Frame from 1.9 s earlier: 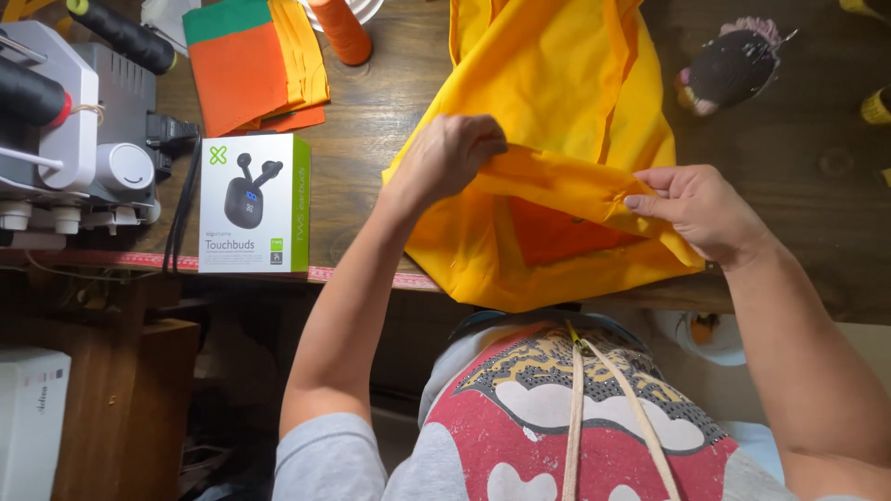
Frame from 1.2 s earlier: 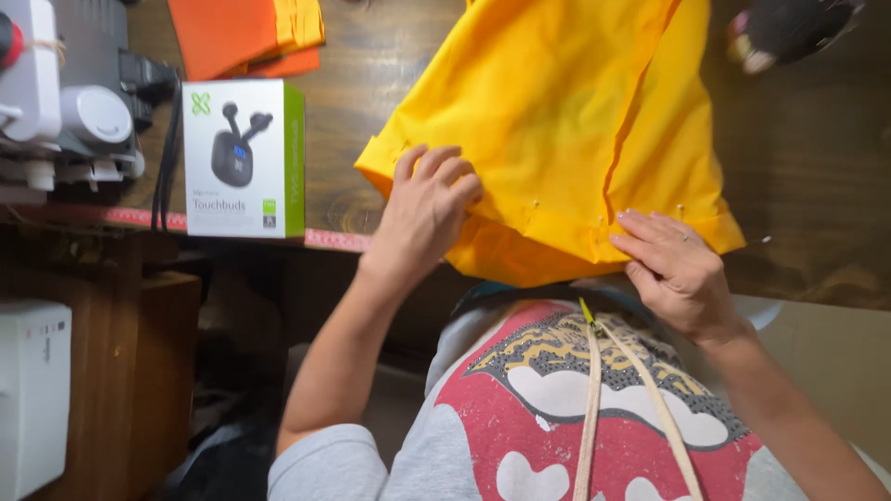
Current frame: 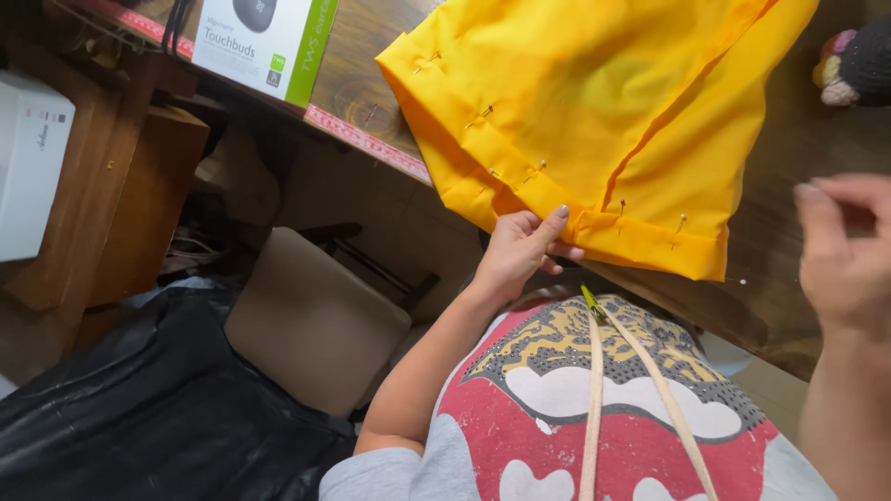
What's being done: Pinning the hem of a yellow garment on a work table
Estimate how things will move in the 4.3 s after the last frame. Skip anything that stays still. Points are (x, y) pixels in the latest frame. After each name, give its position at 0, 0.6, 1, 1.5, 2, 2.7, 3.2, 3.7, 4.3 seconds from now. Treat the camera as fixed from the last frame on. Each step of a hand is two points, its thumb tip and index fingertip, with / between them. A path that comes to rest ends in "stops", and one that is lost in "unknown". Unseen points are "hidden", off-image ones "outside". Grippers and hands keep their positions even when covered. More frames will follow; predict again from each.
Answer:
white-headed sewing pin: (803, 189) (808, 229) stops
left hand: (566, 211)/(575, 227) (559, 202)/(569, 215) (557, 197)/(578, 201) (568, 199)/(582, 216) (568, 194)/(582, 213) (578, 209)/(578, 198) stops
right hand: (811, 186)/(819, 188) (578, 216)/(588, 192) (590, 226)/(600, 224) (578, 217)/(593, 201) (584, 215)/(581, 211) (597, 224)/(598, 210) (595, 221)/(606, 217) (602, 231)/(602, 224) (597, 230)/(599, 223)

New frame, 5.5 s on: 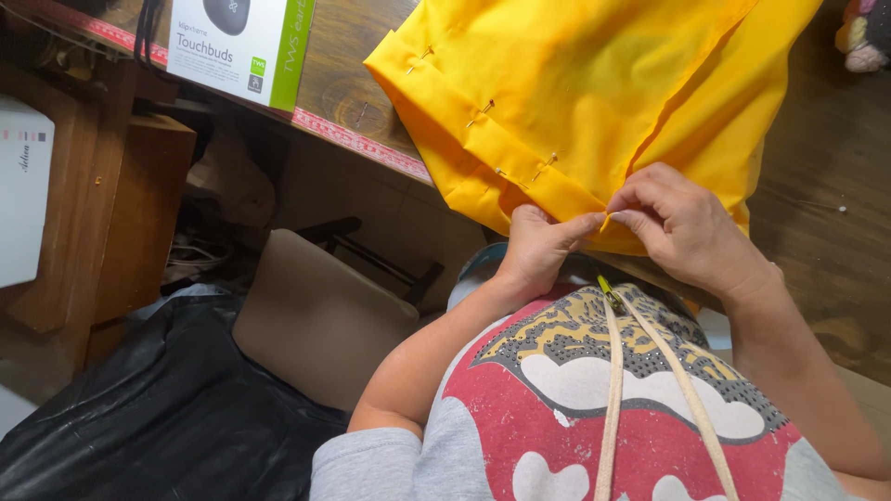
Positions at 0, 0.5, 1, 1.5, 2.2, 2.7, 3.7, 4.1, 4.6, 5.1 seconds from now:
left hand: (601, 216)/(586, 216) (604, 222)/(599, 197) (604, 213)/(599, 194) (605, 213)/(600, 191) (611, 214)/(603, 195) (580, 193)/(579, 218) (592, 216)/(606, 208) (580, 196)/(591, 220) (609, 226)/(608, 210) (610, 227)/(602, 223)
right hand: (620, 213)/(616, 213) (614, 211)/(612, 207) (651, 200)/(630, 191) (624, 209)/(631, 205) (624, 211)/(626, 198) (613, 213)/(625, 207) (602, 211)/(631, 209) (606, 211)/(628, 206) (612, 210)/(621, 208) (601, 201)/(605, 197)

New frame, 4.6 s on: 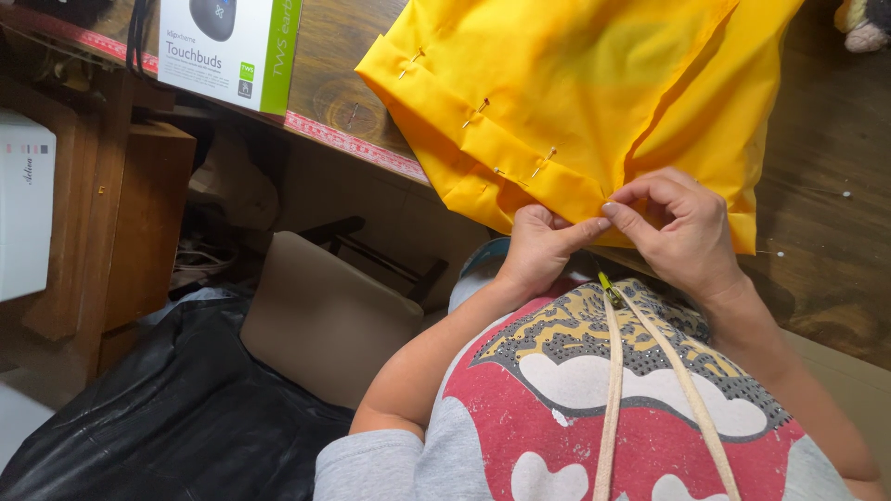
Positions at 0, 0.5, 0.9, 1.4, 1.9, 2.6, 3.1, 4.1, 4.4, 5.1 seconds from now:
left hand: (605, 222)/(604, 205) (608, 222)/(600, 218) (602, 231)/(598, 226) (605, 226)/(600, 218) (608, 217)/(603, 206) (605, 223)/(603, 199) (604, 226)/(602, 203) (593, 204)/(590, 197) stops
right hand: (607, 206)/(617, 203) (596, 197)/(600, 192) (579, 191)/(582, 193) (579, 179)/(590, 179) (574, 182)/(575, 164) (611, 206)/(620, 192) (611, 213)/(616, 207) (612, 208)/(627, 198) (609, 208)/(623, 203) (622, 223)/(621, 207)

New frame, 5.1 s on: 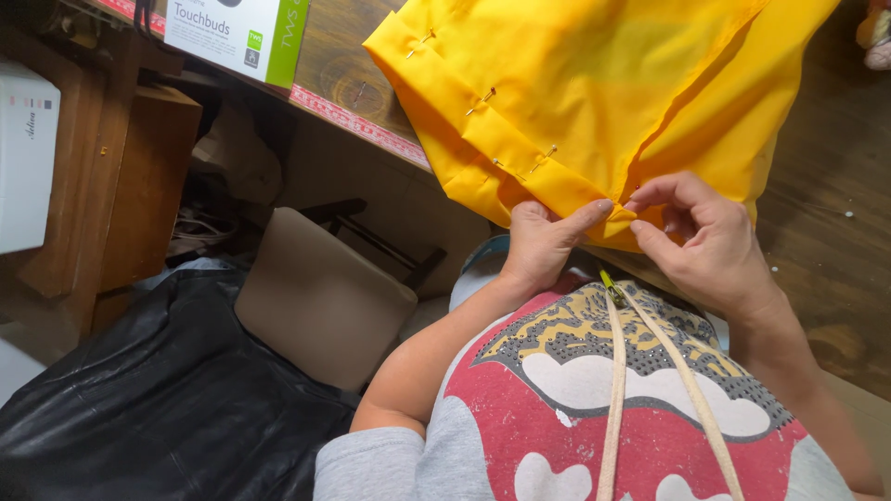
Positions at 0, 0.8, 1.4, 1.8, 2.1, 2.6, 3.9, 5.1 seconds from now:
right hand: (635, 224)/(636, 208) (629, 231)/(629, 212) (623, 223)/(624, 208) (622, 232)/(633, 212) (618, 226)/(621, 220) (617, 231)/(633, 225) (619, 206)/(621, 200) (612, 206)/(624, 198)

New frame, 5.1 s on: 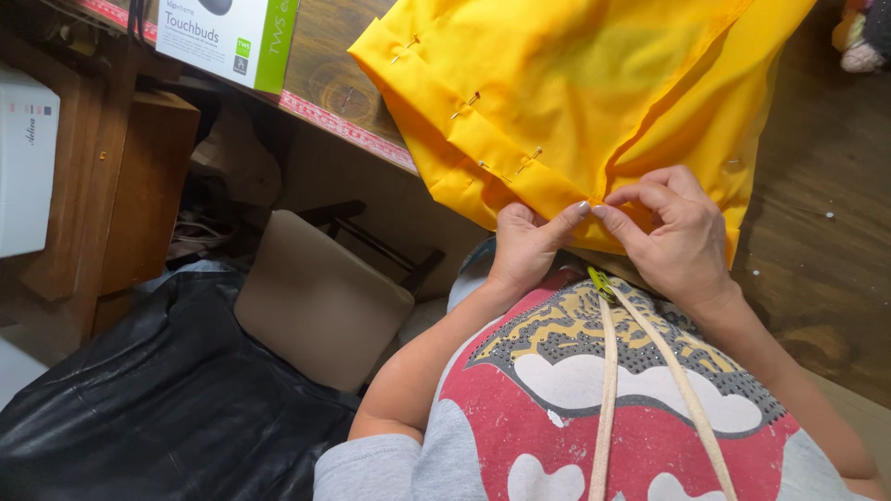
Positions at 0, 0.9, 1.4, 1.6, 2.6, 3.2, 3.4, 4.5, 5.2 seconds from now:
white-headed sewing pin: (828, 214) (828, 214) (828, 214) (828, 214) (623, 198) (613, 213) (602, 211) (618, 188) (607, 185)
left hand: (582, 207)/(580, 190) (590, 197)/(583, 187) (590, 198)/(583, 183) (590, 198)/(583, 190) (595, 205)/(582, 198) (602, 196)/(581, 182) (599, 196)/(580, 181) (613, 199)/(596, 184) (600, 206)/(592, 192)
right hand: (599, 206)/(612, 198) (791, 209)/(828, 192) (832, 207)/(843, 218) (828, 215)/(868, 206) (630, 208)/(640, 194) (611, 209)/(616, 213) (604, 207)/(604, 216) (617, 175)/(629, 162) (607, 174)/(615, 169)

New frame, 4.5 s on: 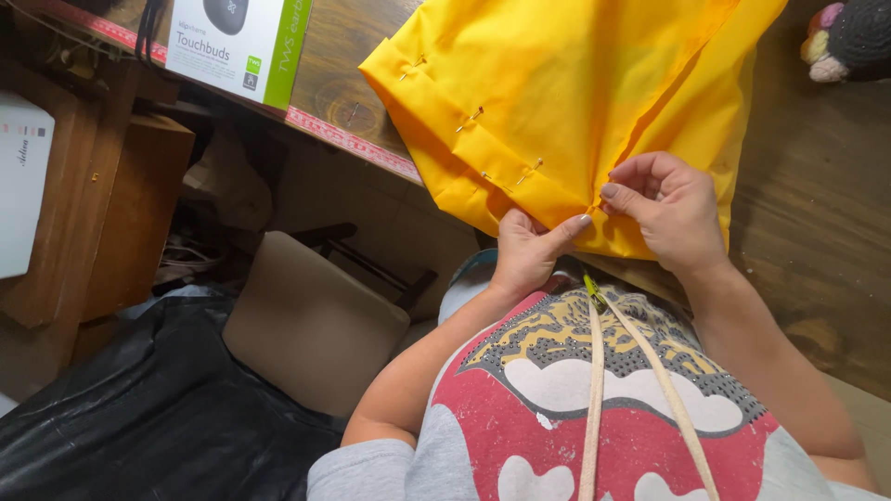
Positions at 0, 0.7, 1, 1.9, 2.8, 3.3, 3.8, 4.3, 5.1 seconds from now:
yellow garment: (574, 117) (571, 119) (571, 121) (608, 101) (657, 75) (661, 73) (659, 65) (660, 72) (627, 143)
white-headed sewing pin: (601, 198) (591, 196) (586, 200) (674, 172) stops
left hand: (596, 208)/(581, 195) (586, 216)/(578, 204) (586, 216)/(578, 207) (546, 126)/(544, 124) (657, 84)/(638, 86) (659, 88)/(637, 87) (711, 163)/(743, 105) (693, 180)/(691, 158) (616, 280)/(629, 268)
right hand: (600, 187)/(611, 175) (591, 187)/(599, 182) (586, 196)/(592, 192) (727, 273)/(710, 221) (822, 215)/(821, 194) (747, 152)/(759, 124) (753, 145)/(753, 131) (749, 173)/(758, 169) (645, 265)/(648, 258)

